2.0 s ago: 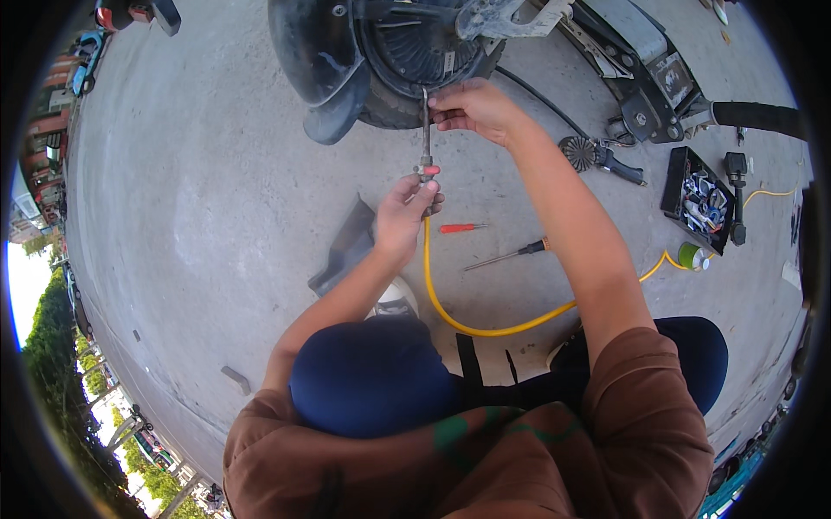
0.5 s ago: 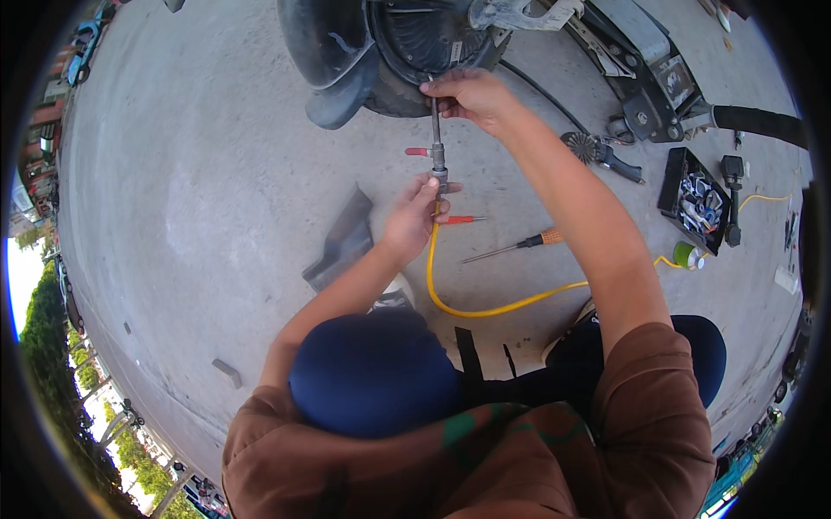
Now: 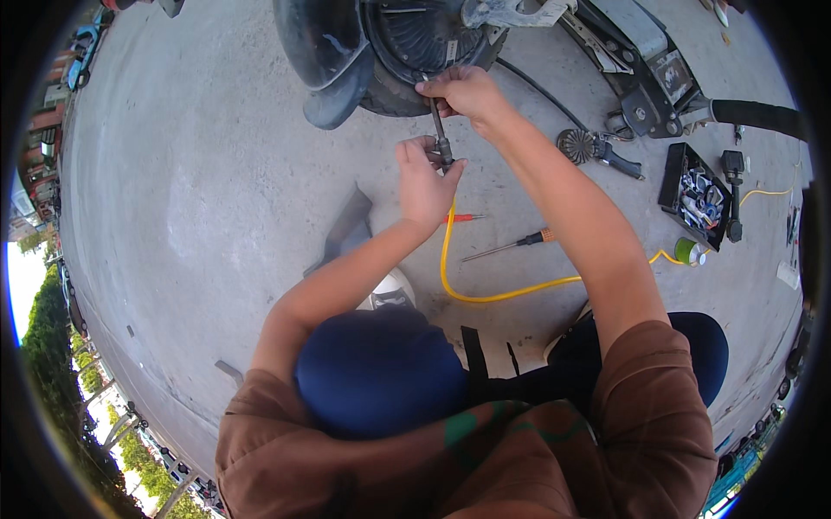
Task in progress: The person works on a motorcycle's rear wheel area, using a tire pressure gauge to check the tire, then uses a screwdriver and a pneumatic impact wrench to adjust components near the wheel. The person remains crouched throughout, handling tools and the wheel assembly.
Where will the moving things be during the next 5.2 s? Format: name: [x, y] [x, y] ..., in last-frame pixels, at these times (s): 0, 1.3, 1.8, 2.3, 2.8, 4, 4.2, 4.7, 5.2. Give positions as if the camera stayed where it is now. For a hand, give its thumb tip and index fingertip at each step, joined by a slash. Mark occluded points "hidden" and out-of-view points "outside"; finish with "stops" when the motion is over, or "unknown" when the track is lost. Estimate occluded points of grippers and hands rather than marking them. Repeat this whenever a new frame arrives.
metal air chuck with red lever: [440, 132] [427, 138] [424, 140] [419, 138] [421, 140] [424, 141] [432, 135] stops
yellow air hose: [522, 292] [524, 304] [536, 302] [528, 264] [505, 275] [511, 307] [519, 335] [513, 349] [505, 348]
left hand: [463, 165]/[430, 144] [430, 158]/[435, 146] [415, 153]/[430, 148] [445, 154]/[419, 151] [416, 151]/[421, 149] [414, 151]/[435, 163] [419, 149]/[438, 162] [423, 116]/[440, 133] [423, 101]/[438, 124]
right hand: [415, 88]/[429, 90] [412, 87]/[420, 91] [413, 86]/[423, 90] [412, 86]/[422, 92] [413, 86]/[423, 89] [417, 83]/[427, 95] [431, 118]/[440, 142] [445, 159]/[428, 172] [436, 160]/[421, 170]

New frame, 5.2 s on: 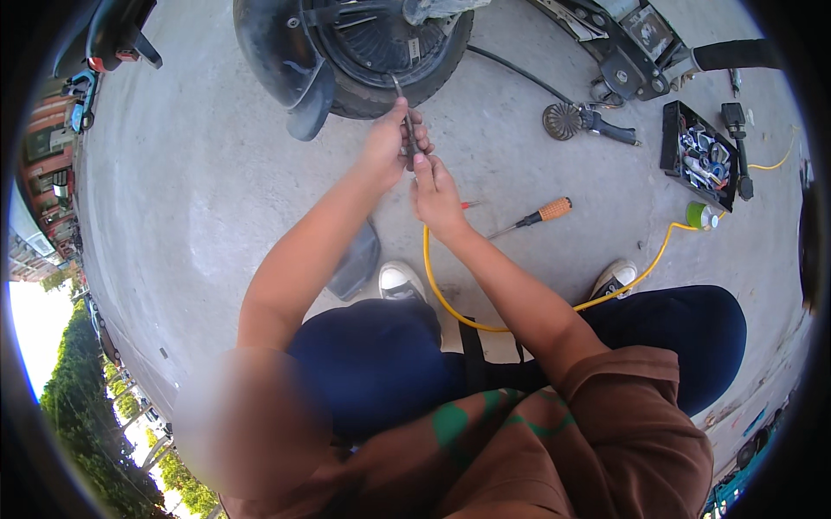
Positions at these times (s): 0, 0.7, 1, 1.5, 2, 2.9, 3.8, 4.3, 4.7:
metal air chuck with red lever: [409, 128] [405, 130] [406, 129] [410, 129] [413, 130] [417, 130] [418, 143] [449, 246] [443, 257]
yellow air hose: [500, 330] [500, 335] [494, 335] [700, 221] [538, 115] stops
left hand: [398, 100]/[416, 120] [390, 118]/[413, 129] [405, 136]/[417, 146] [413, 142]/[418, 147] [423, 162]/[413, 155] [429, 179]/[432, 167] [422, 197]/[424, 181] [448, 281]/[444, 273] [465, 204]/[459, 191]
right hand: [418, 154]/[408, 166] [421, 160]/[407, 178] [418, 164]/[406, 186] [549, 118]/[553, 126] [411, 131]/[409, 137] [400, 99]/[407, 106] [395, 87]/[408, 95] [395, 93]/[414, 83] [392, 99]/[409, 86]

